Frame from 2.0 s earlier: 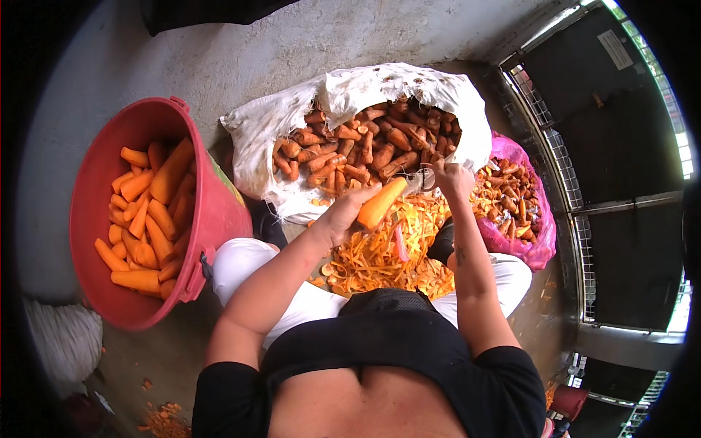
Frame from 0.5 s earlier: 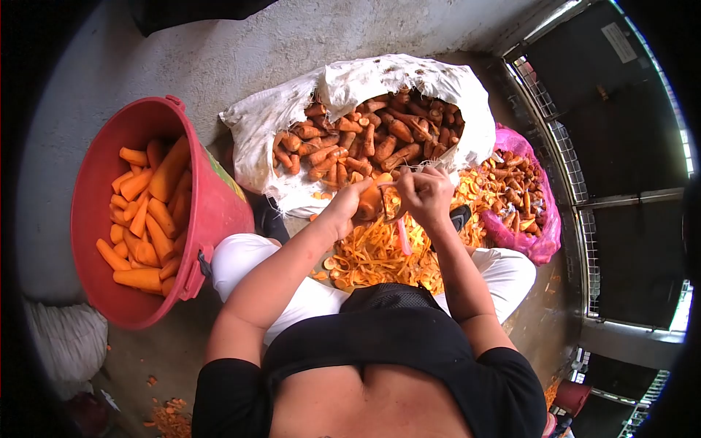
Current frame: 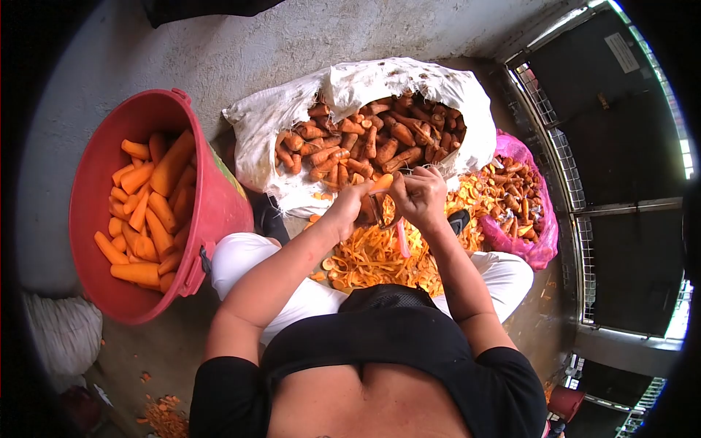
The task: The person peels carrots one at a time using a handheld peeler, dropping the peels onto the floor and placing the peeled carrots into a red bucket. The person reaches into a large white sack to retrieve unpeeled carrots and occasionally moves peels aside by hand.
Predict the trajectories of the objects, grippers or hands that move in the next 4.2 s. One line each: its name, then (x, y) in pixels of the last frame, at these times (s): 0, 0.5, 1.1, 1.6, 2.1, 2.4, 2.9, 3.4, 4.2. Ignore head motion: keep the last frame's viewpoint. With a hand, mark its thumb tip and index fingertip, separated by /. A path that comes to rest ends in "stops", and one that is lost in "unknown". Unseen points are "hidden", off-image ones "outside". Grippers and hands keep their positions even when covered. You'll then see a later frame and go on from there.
metal loop peeler: (390, 206) (430, 177) (389, 211) (426, 179) (385, 212) (417, 175) (398, 201) (443, 167) (400, 192)
right hand: (393, 177)/(397, 194) (443, 162)/(439, 179) (395, 179)/(402, 199) (440, 165)/(436, 182) (394, 180)/(402, 201) (430, 153)/(433, 172) (408, 175)/(410, 191) (458, 151)/(459, 171) (408, 166)/(408, 185)

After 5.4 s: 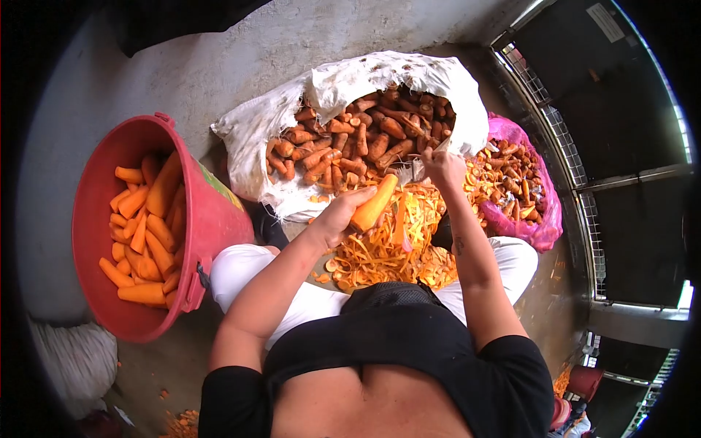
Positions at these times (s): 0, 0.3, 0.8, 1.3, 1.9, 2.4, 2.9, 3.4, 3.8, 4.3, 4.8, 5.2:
large peeled carrot: (375, 203) (362, 193) (365, 199) (367, 197) (374, 198) (369, 195) (379, 203) (379, 204) (375, 195) (360, 186) (372, 192) (364, 179)
metal loop peeler: (417, 166) (397, 188) (394, 182) (388, 198) (395, 182) (392, 198) (419, 166) (409, 181) (427, 167) (382, 203) (443, 178) (399, 222)
left hand: (372, 185)/(385, 201) (361, 179)/(375, 189) (364, 183)/(375, 197) (363, 181)/(379, 192) (369, 182)/(383, 194) (365, 177)/(380, 192) (376, 187)/(387, 204) (382, 186)/(390, 200) (369, 174)/(391, 192) (355, 173)/(371, 181) (369, 171)/(393, 185) (374, 169)/(360, 173)
right hand: (428, 147)/(433, 167) (407, 165)/(403, 181) (400, 157)/(403, 175) (400, 174)/(403, 192) (410, 157)/(409, 174) (402, 174)/(404, 193) (432, 146)/(435, 164) (417, 153)/(418, 165) (437, 150)/(440, 170) (385, 176)/(390, 187) (444, 165)/(449, 182) (395, 228)/(409, 227)

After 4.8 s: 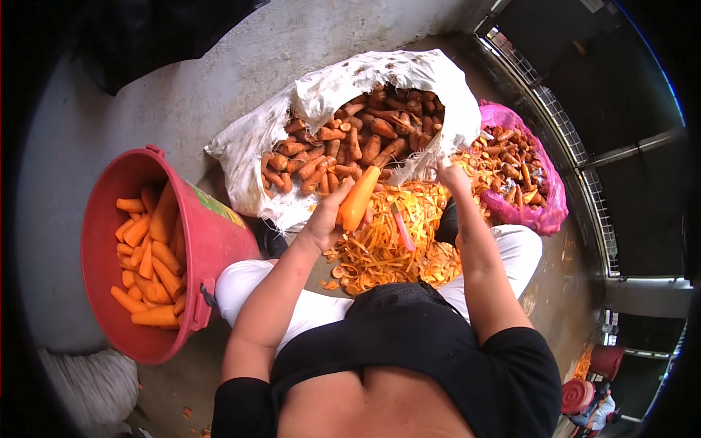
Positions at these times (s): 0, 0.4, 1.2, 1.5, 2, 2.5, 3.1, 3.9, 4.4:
large peeled carrot: (358, 198) (350, 187) (351, 176) (365, 178) (339, 183) (327, 174) (326, 174) (332, 182) (348, 189)
metal loop peeler: (437, 173) (399, 222) (403, 223) (406, 192) (386, 190) (375, 198) (369, 196) (373, 198) (385, 206)
knife with pink-red handle: (401, 228) (401, 228) (420, 230) (397, 189) (346, 191) (310, 205) (291, 211) (308, 213) (347, 215)
left hand: (352, 178)/(379, 189) (358, 175)/(346, 181) (340, 161)/(346, 164) (361, 178)/(348, 173) (353, 197)/(338, 179) (331, 182)/(318, 175) (321, 183)/(315, 172) (328, 188)/(323, 185) (354, 201)/(345, 181)
right hand: (436, 160)/(444, 177) (396, 228)/(410, 226) (405, 222)/(411, 224) (402, 170)/(380, 181) (378, 176)/(369, 179) (360, 199)/(359, 188) (356, 195)/(356, 205) (360, 196)/(363, 211) (376, 206)/(380, 212)

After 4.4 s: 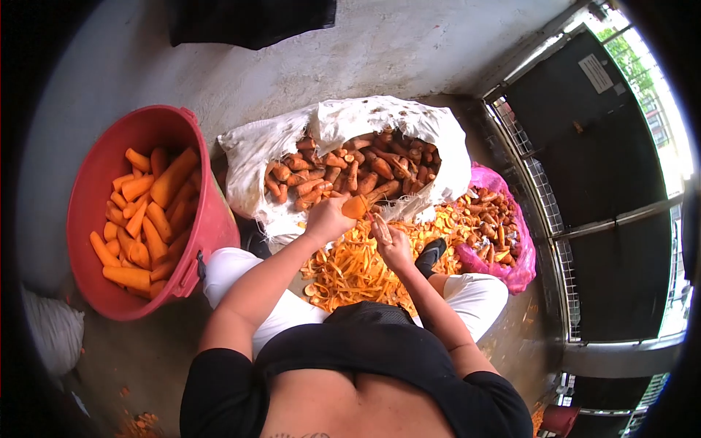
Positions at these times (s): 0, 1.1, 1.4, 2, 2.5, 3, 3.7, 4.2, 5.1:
large peeled carrot: (352, 207) (343, 215) (346, 216) (337, 230) (328, 229) (329, 227) (323, 233) (332, 232) (332, 235)
metal loop peeler: (381, 229) (384, 246) (383, 245) (406, 249) (370, 268) (370, 265) (419, 254) (380, 270) (378, 255)
knife with pink-red handle: (369, 214) (370, 227) (370, 228) (399, 238) (356, 245) (356, 244) (414, 244) (365, 248) (366, 237)
left hand: (355, 218)/(350, 200) (352, 222)/(348, 214) (353, 224)/(349, 218) (356, 242)/(352, 232) (346, 242)/(346, 233) (348, 239)/(344, 230) (351, 241)/(348, 232) stops
right hand: (374, 226)/(374, 233) (375, 243)/(373, 233) (375, 243)/(373, 239) (403, 249)/(400, 242) (367, 265)/(373, 258) (366, 261)/(372, 257) (415, 252)/(414, 251) (375, 265)/(381, 263) (373, 251)/(373, 247)

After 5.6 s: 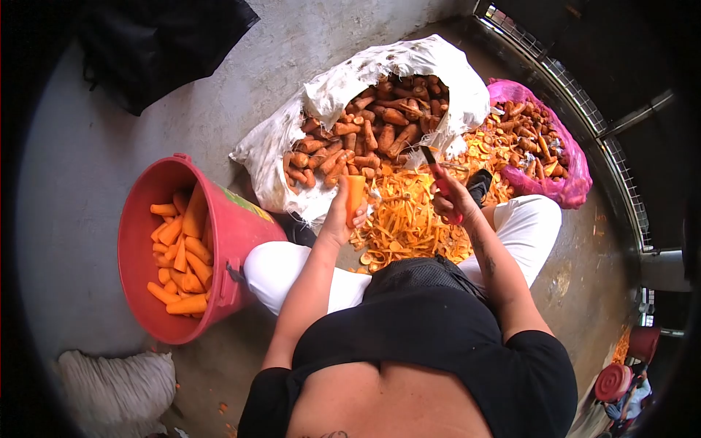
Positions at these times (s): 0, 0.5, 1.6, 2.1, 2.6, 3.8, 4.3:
large peeled carrot: (354, 199) (351, 199) (172, 236) stops
metal loop peeler: (449, 193) (422, 225) (431, 159) (387, 174) (364, 161) (381, 168) (376, 166)
knife with pink-red handle: (438, 175) (420, 228) (413, 163) (385, 172) (365, 156) stops
thick unpeeled carrot: (367, 161) (367, 161) (367, 161) (367, 161) (366, 166) (335, 156) (335, 155)
left hand: (350, 180)/(365, 190) (341, 177)/(358, 182) (250, 149)/(262, 140) (268, 133)/(277, 132) (277, 131)/(287, 132) (343, 163)/(326, 152) (335, 163)/(327, 156)
right hand: (445, 169)/(434, 190) (413, 229)/(432, 230) (419, 167)/(412, 181) (388, 175)/(397, 178) (370, 163)/(371, 155) (368, 167)/(367, 160) (366, 165)/(365, 160)

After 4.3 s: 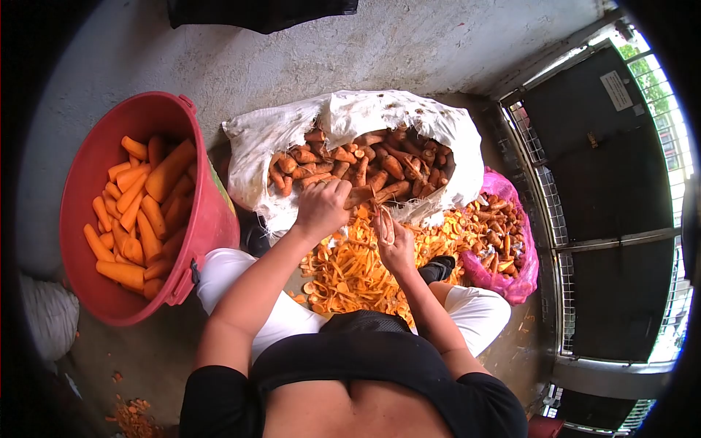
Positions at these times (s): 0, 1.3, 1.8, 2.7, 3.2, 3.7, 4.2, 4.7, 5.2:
metal loop peeler: (386, 224) (390, 216) (410, 214) (382, 256) (382, 245) (391, 201) (394, 213) (384, 237) (418, 219)
knife with pink-red handle: (377, 207) (373, 264) (373, 264) (373, 264) (374, 261) (384, 201) (395, 200) (385, 213) (431, 214)
thick unpeeled carrot: (353, 196) (340, 204) (335, 207) (333, 216) (341, 200) (356, 195) (354, 200) (361, 204) (363, 214)
left hand: (346, 202)/(343, 192) (336, 183)/(349, 189) (334, 180)/(351, 200) (325, 183)/(339, 197) (333, 169)/(343, 181) (341, 185)/(341, 190) (359, 204)/(358, 205) (364, 211)/(364, 217) (363, 223)/(366, 216)
right hand: (378, 221)/(376, 213) (402, 218)/(394, 214) (421, 211)/(404, 214) (376, 265)/(381, 270) (374, 254)/(379, 257) (376, 198)/(368, 198) (386, 212)/(394, 202) (383, 231)/(389, 228) (423, 220)/(426, 225)

